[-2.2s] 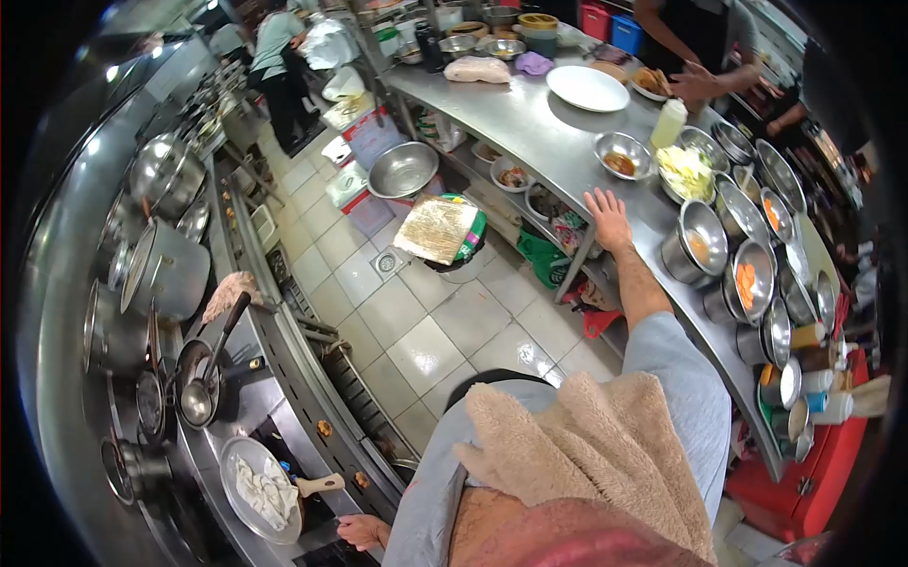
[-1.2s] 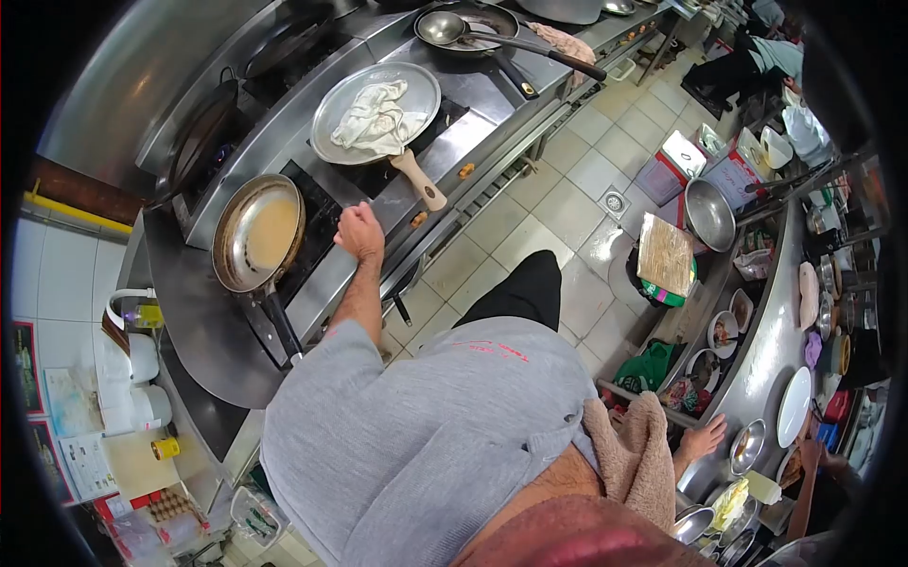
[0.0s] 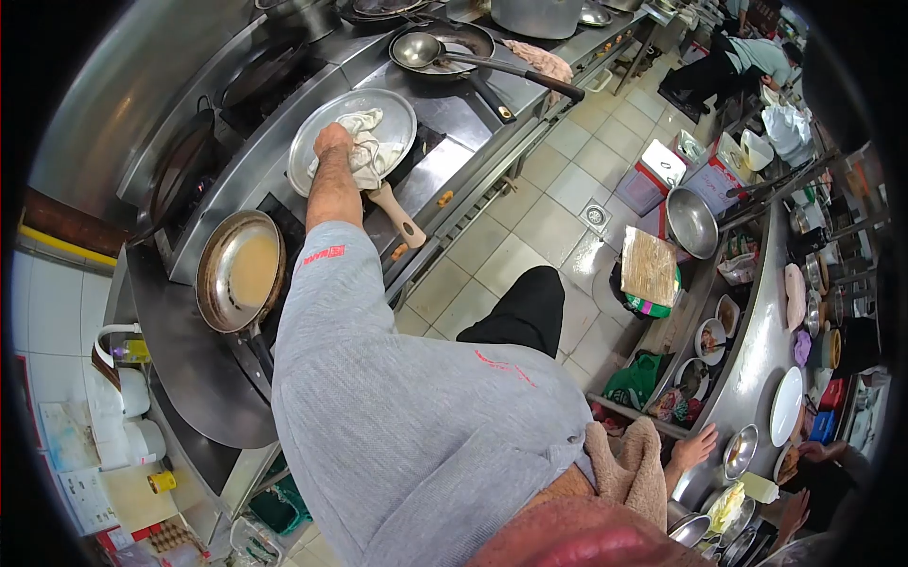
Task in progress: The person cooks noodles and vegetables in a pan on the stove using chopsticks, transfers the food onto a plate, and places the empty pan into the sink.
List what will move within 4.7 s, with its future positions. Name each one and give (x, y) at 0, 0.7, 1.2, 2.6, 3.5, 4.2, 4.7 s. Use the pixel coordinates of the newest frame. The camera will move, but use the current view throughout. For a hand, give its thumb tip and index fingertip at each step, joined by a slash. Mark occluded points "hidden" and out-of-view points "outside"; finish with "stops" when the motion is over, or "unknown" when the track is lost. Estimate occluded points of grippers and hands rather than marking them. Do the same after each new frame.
round metal lid with white cloth: (353, 142) (353, 142) (354, 142) (353, 140) (328, 142) (331, 143) (347, 148)
left hand: (352, 137)/(340, 134) (354, 138)/(336, 134) (354, 140)/(336, 134) (351, 139)/(338, 135) (323, 133)/(309, 128) (323, 135)/(310, 127) (339, 150)/(314, 155)

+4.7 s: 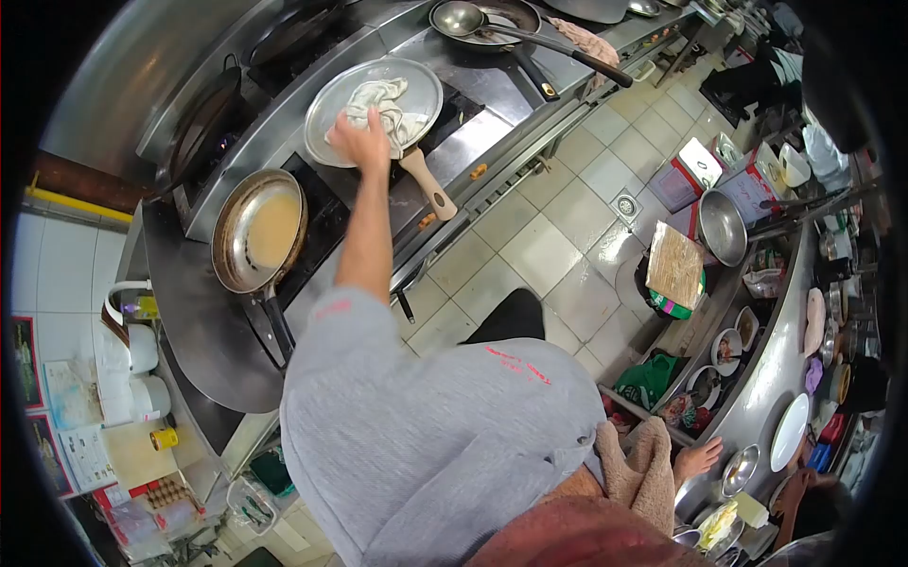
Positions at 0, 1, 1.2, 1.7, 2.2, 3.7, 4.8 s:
frying pan with light wooden handle: (377, 120) (383, 124) (386, 127) (397, 114) (385, 122) (392, 122) (392, 126)
left hand: (371, 112)/(345, 116) (374, 228)/(368, 219) (393, 227)/(387, 221) (400, 221)/(392, 222) (374, 220)/(365, 227) (380, 111)/(367, 104) (415, 215)/(413, 220)

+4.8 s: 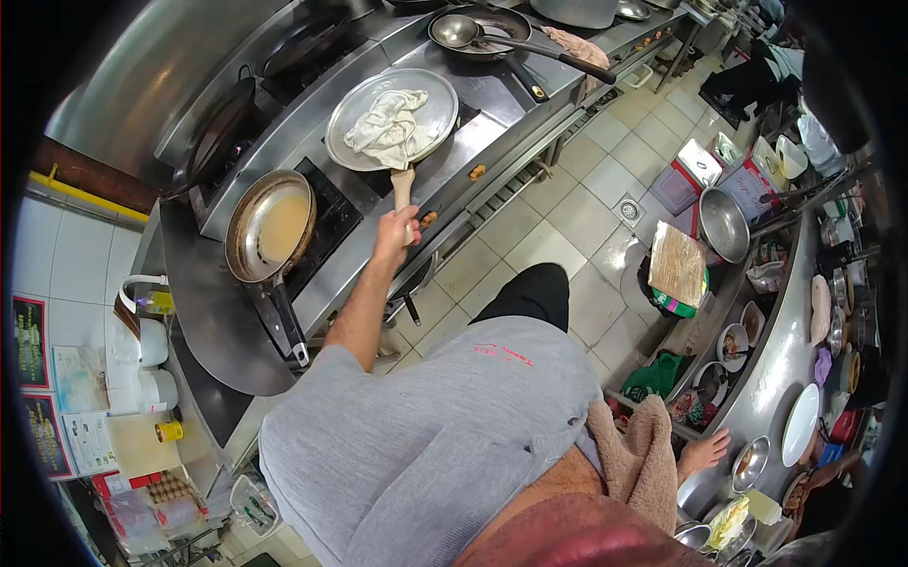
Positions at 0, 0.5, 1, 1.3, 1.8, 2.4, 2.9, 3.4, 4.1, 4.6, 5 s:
pair of wooden chopsticks: hidden hidden hidden hidden hidden hidden hidden hidden outside outside (592, 503)
left hand: (414, 207)/(413, 213) (455, 172)/(453, 179) (446, 177)/(447, 185) (443, 177)/(444, 180) (416, 175)/(444, 188) (493, 274)/(476, 282) (587, 334)/(580, 332) (566, 416)/(560, 409) (581, 444)/(575, 436) outside (541, 486)/(543, 473)
right hand: (702, 447)/(729, 428) (703, 446)/(729, 428) (701, 445)/(728, 428) (703, 444)/(728, 429) (706, 444)/(726, 435) (566, 429)/(594, 424) outside outside unknown

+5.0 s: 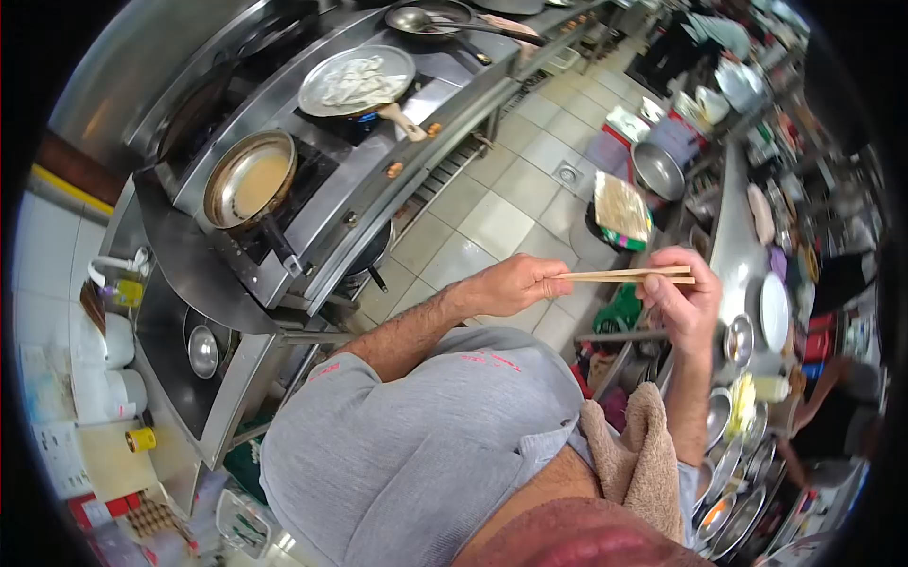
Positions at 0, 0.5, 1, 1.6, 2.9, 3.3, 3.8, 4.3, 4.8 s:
round metal lid with white cloth: (356, 79) (356, 79) (363, 82) (312, 87) (244, 170) stops
pair of wooden chopsticks: (621, 275) (491, 94) (574, 86) (499, 42) (366, 76) (361, 74) (385, 73) (375, 62) (387, 60)
left hand: (568, 289)/(562, 292) (402, 91)/(391, 80) (360, 83)/(341, 81) (307, 85)/(289, 87) (366, 122)/(354, 131) (410, 107)/(411, 117) stops
right hand: (650, 280)/(652, 257) (514, 87)/(507, 95) (577, 81)/(572, 85) (506, 38)/(502, 40) (362, 79)/(360, 76) (357, 76)/(354, 74) (393, 80)/(391, 78) (376, 62)/(373, 62) (385, 61)/(383, 60)

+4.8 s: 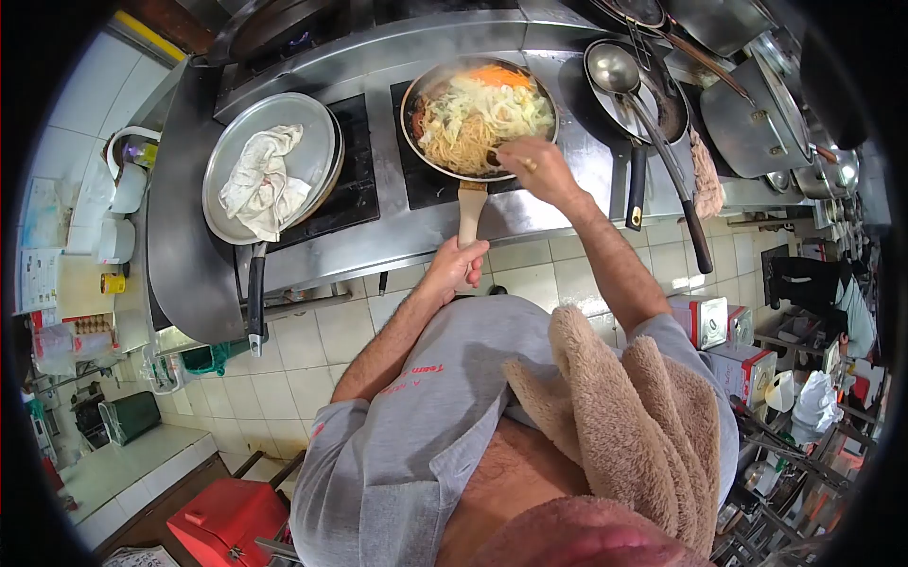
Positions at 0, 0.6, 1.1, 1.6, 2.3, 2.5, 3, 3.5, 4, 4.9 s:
pair of wooden chopsticks: (508, 156) (514, 139) (529, 206) (541, 157) (548, 173) (561, 168) (524, 124) (545, 104) (471, 140) (470, 175)
left hand: (487, 244)/(480, 250) (486, 242)/(481, 250) (487, 241)/(478, 250) (489, 238)/(480, 247) (480, 236)/(472, 242) (488, 248)/(479, 255) (490, 242)/(483, 248) (512, 230)/(507, 238) stops
right hand: (504, 158)/(503, 150) (522, 164)/(525, 154) (535, 246)/(538, 234) (540, 160)/(543, 153) (558, 192)/(559, 184) (566, 186)/(564, 176) (526, 131)/(523, 124) (546, 104)/(547, 99) (477, 158)/(474, 155) (462, 185)/(466, 180)

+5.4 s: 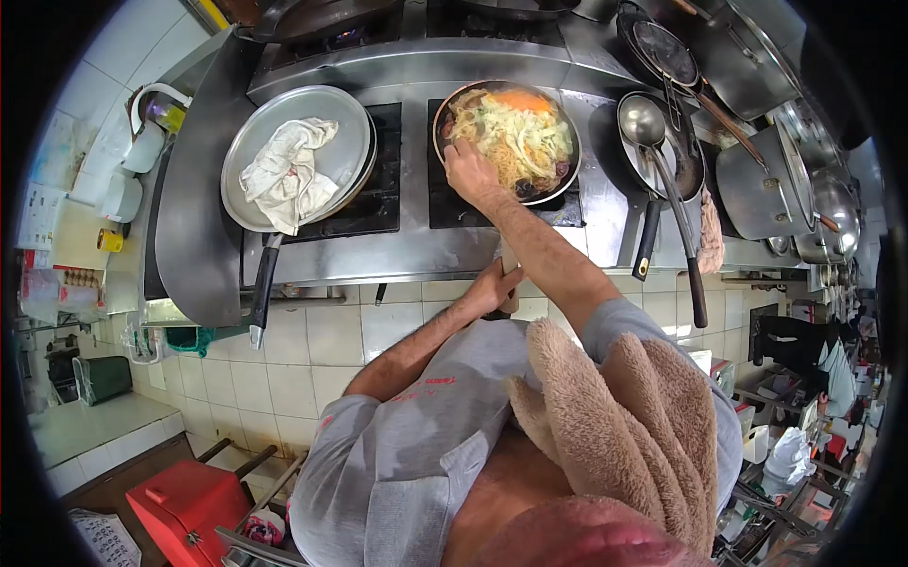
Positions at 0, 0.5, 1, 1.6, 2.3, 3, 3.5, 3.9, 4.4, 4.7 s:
pair of wooden chopsticks: (454, 145) (520, 96) (507, 75) (538, 82) (502, 77) (559, 193) (533, 161) (560, 182) (520, 165) (546, 143)
right hand: (449, 166)/(451, 156) (516, 87)/(517, 87) (509, 56)/(512, 59) (537, 66)/(542, 71) (506, 67)/(509, 69) (571, 213)/(570, 207) (534, 169)/(536, 171) (557, 187)/(556, 181) (519, 176)/(520, 173) (550, 136)/(552, 131)

